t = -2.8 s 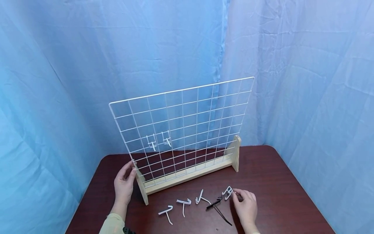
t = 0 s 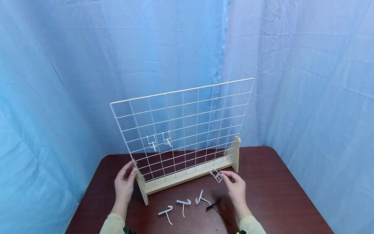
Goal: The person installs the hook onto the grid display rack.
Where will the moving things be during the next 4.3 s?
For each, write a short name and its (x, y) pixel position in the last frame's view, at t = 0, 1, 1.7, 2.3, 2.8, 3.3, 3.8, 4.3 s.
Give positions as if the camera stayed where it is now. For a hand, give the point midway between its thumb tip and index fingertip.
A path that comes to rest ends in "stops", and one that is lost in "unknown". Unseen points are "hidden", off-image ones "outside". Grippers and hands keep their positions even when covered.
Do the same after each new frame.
white metal hook: (217, 175) (207, 162) (196, 150) (187, 142) (182, 136) (179, 133) (179, 135) (179, 136)
right hand: (224, 172) (214, 161) (203, 151) (194, 144) (189, 137) (187, 135) (185, 139) (189, 142)

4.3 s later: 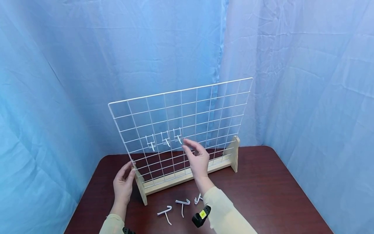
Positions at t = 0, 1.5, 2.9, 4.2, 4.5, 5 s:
black metal hook: (211, 207) (211, 207) (211, 207) (220, 203) (224, 202) (230, 198)
right hand: (188, 142) (204, 179) (189, 210) (193, 206) (202, 203) (208, 197)

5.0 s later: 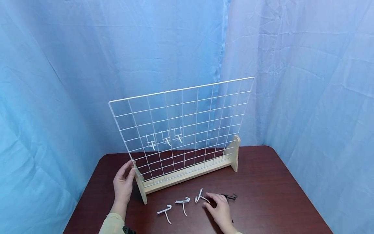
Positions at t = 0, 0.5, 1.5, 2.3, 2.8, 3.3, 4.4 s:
right hand: (208, 197) (207, 197) (208, 198) (209, 196) (205, 192) stops

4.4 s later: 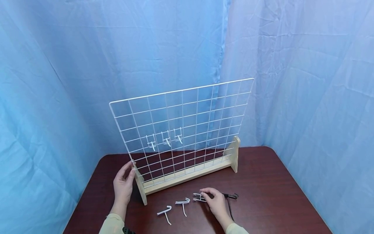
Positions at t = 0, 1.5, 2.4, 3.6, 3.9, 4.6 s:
white metal hook: (199, 197) (200, 161) (199, 142) (192, 130) stops
right hand: (203, 190) (209, 160) (208, 143) (200, 131) (199, 131) (198, 138)

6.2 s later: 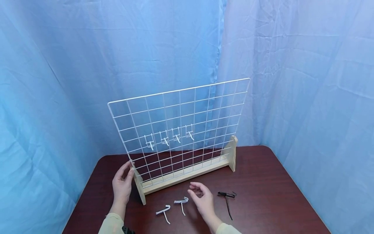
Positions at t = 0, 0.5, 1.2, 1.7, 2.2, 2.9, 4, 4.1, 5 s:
white metal hook: (181, 203) (181, 203) (181, 203) (182, 202) (182, 202) (182, 202) (180, 202) (180, 202) (188, 200)
right hand: (193, 186) (192, 197) (188, 203) (188, 201) (188, 202) (188, 205) (190, 205) (191, 203) (191, 191)

